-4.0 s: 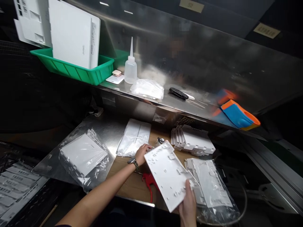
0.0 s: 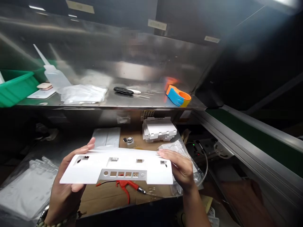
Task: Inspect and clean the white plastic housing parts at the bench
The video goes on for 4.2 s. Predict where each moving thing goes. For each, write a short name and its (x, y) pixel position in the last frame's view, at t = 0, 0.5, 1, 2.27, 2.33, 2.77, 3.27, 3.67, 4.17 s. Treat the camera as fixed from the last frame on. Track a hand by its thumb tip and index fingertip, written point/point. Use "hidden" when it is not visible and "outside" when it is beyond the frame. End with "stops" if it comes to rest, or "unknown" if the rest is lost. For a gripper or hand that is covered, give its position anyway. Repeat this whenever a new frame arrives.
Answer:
white plastic housing panel with port cutouts: (118, 166) (91, 169) (69, 177) (67, 171) (69, 171) (78, 173) (83, 168) (71, 173) (83, 173)
left hand: (88, 180)/(87, 150) (61, 189)/(69, 156) (40, 199)/(67, 157) (31, 172)/(82, 151) (39, 169)/(81, 151) (79, 172)/(83, 169) (84, 178)/(87, 173) (78, 182)/(83, 177) unknown
right hand: (168, 163)/(161, 155) (153, 160)/(146, 153) (152, 162)/(143, 156) (148, 164)/(148, 151) (149, 163)/(148, 151) (146, 163)/(144, 156) (146, 160)/(143, 155) (142, 159)/(140, 155) (131, 172)/(127, 171)

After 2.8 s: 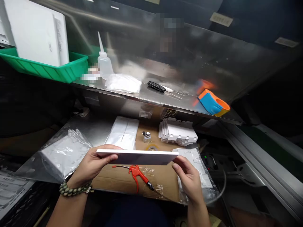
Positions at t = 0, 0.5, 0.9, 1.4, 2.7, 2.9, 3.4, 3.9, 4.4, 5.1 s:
white plastic housing panel with port cutouts: (137, 157) (143, 155) (142, 155) (125, 157) (108, 151) (107, 152) (119, 154) (121, 151) (123, 150) (114, 155)
small white cleaning block: (155, 152) (155, 152) (155, 152) (155, 152) (154, 149) (156, 151) (139, 165) (112, 186) (120, 179) (159, 148)
left hand: (119, 153)/(120, 151) (123, 160)/(127, 157) (119, 161)/(124, 158) unknown
right hand: (174, 163)/(171, 155) (173, 160)/(171, 154) (169, 158)/(166, 153) (155, 167)/(152, 165) (153, 149)/(154, 147) (150, 156)/(153, 146) (111, 193)/(99, 195) (115, 187)/(103, 190) (126, 181)/(117, 181) (164, 152)/(162, 148)

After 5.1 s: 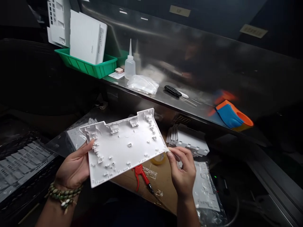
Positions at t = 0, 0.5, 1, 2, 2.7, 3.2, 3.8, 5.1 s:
white plastic housing panel with port cutouts: (125, 147) (125, 150) (129, 163) (133, 145) (131, 146) (130, 141) (126, 139) (128, 139)
small white cleaning block: (167, 150) (169, 150) (167, 129) (147, 149) (144, 150) (133, 154) (131, 151) (135, 151)
left hand: (92, 140)/(96, 131) (94, 143)/(103, 131) (98, 155)/(102, 139) (131, 155)/(136, 146) (130, 155)/(136, 146) (129, 155)/(135, 146) (125, 154)/(132, 144) (126, 153)/(133, 144)
right hand: (172, 154)/(171, 150) (173, 154)/(172, 149) (169, 133)/(167, 129) (145, 155)/(145, 149) (141, 157)/(141, 153) (135, 158)/(134, 156) (133, 155)/(133, 153) (133, 154)/(133, 151)

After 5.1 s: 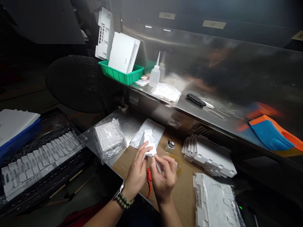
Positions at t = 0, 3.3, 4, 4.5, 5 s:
white plastic housing panel with port cutouts: (149, 143) hidden (165, 215) (187, 218) (165, 186)
small white cleaning block: (154, 156) (174, 167) stops
red air blow gun: (149, 178) outside hidden hidden (175, 204)
right hand: (154, 159)/(154, 157) outside unknown

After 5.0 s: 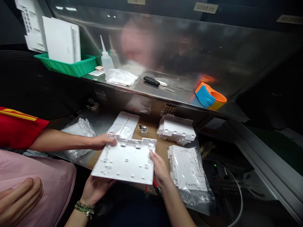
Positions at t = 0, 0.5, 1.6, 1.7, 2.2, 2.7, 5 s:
white plastic housing panel with port cutouts: (127, 160) (49, 138) (49, 138) (49, 138) (49, 138) (49, 138) hidden
left hand: (101, 166)/(109, 164) (130, 187)/(127, 188) outside/(10, 203) outside outside outside outside
right hand: (149, 152)/(143, 150) (155, 201)/(153, 197) (125, 202)/(127, 184) (128, 204)/(127, 186) (130, 206)/(129, 193) (132, 198)/(130, 187) outside

